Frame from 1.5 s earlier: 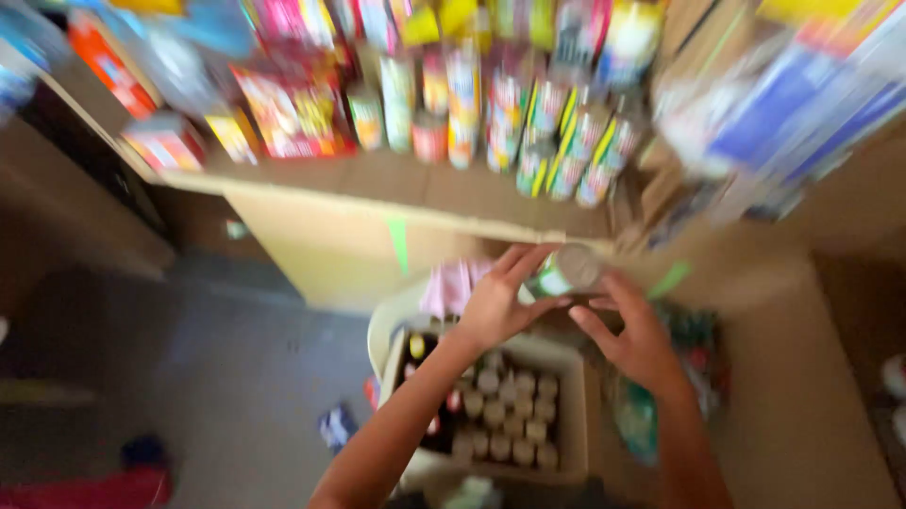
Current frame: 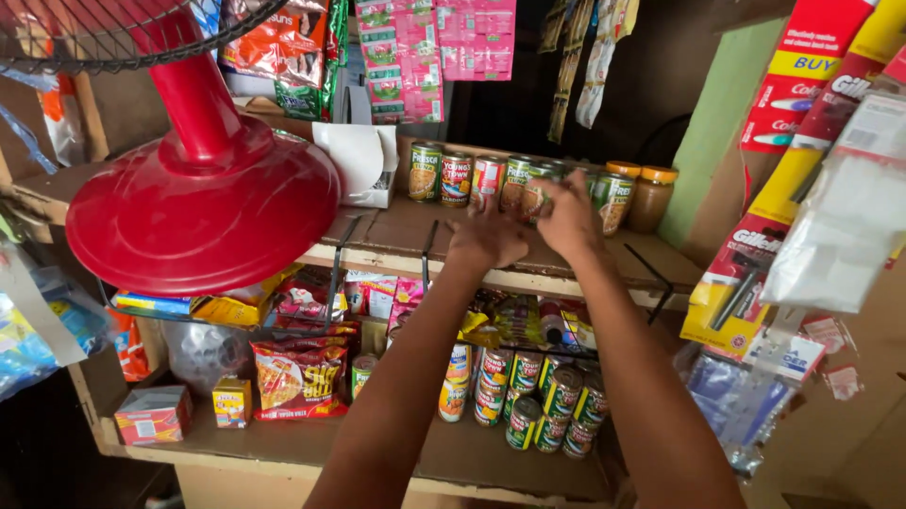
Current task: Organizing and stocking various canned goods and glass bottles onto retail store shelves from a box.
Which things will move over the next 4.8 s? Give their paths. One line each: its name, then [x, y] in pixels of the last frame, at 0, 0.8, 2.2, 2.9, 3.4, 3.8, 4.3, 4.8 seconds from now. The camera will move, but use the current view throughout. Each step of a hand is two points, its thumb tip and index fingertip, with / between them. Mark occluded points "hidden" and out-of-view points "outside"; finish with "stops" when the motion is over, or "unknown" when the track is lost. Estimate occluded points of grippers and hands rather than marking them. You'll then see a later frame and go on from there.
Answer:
green Fresca tuna can: [539, 191] hidden hidden [520, 193] [520, 193] [520, 193] [518, 196] [506, 194]
dark glass bottle with red cap: hidden hidden [528, 408] [648, 158] [633, 182] [630, 184] [651, 188] [651, 188]
green and brown Fresca can: [612, 202] [612, 202] [612, 202] [612, 202] [612, 202] [612, 202] [588, 202] [578, 189]
left hand: [521, 239]/[513, 213] outside [539, 483]/[527, 402] [600, 251]/[600, 241] [597, 249]/[601, 243] [590, 247]/[593, 242] [580, 235]/[560, 196] [563, 234]/[544, 192]
right hand: [552, 212]/[531, 181] outside [564, 442]/[590, 386] [642, 187]/[681, 141] [628, 193]/[664, 158] [623, 226]/[661, 195] [586, 228]/[604, 198] [564, 209]/[557, 184]

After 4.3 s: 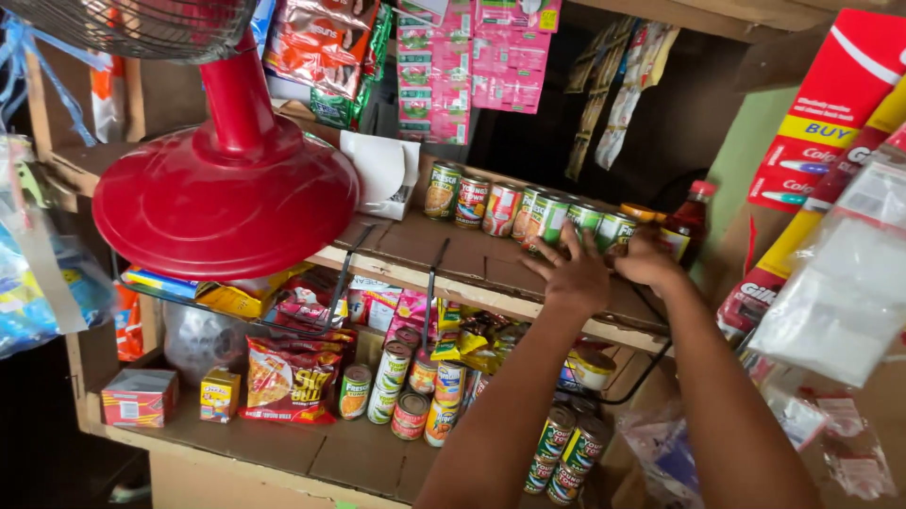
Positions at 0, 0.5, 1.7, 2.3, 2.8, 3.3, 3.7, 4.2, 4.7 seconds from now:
green Fresca tuna can: [546, 222] [533, 218] [517, 211] [483, 188] [467, 207] [478, 211] [480, 207] [488, 198] [472, 194]
green Fresca tuna can: [527, 213] [527, 213] [527, 213] [476, 186] [463, 188] [465, 185] [460, 192] [483, 184] [455, 179]
green-label tuna can: [580, 226] [571, 220] [553, 210] [520, 202] [513, 212] [513, 212] [504, 210] [518, 210] [503, 210]
yellow-label can: hidden hidden [586, 220] [550, 217] [545, 222] [545, 222] [544, 224] [544, 226] [535, 216]
green and brown Fresca can: [614, 235] [607, 221] [605, 215] [580, 211] [574, 219] [575, 217] [575, 215] [568, 223] hidden
left hand: [604, 270]/[588, 226] [587, 267]/[571, 220] [584, 257]/[566, 202] [516, 230]/[515, 199] [454, 231]/[448, 186] [457, 227]/[461, 194] [452, 173]/[456, 170] [543, 256]/[547, 189] [484, 214]/[515, 184]
right hand: [608, 260]/[629, 232] [588, 239]/[583, 211] [581, 213]/[596, 199] [566, 236]/[563, 213] [586, 228]/[575, 187] [524, 217]/[517, 180] [484, 228]/[486, 175] [554, 191]/[569, 188] [515, 245]/[564, 181]

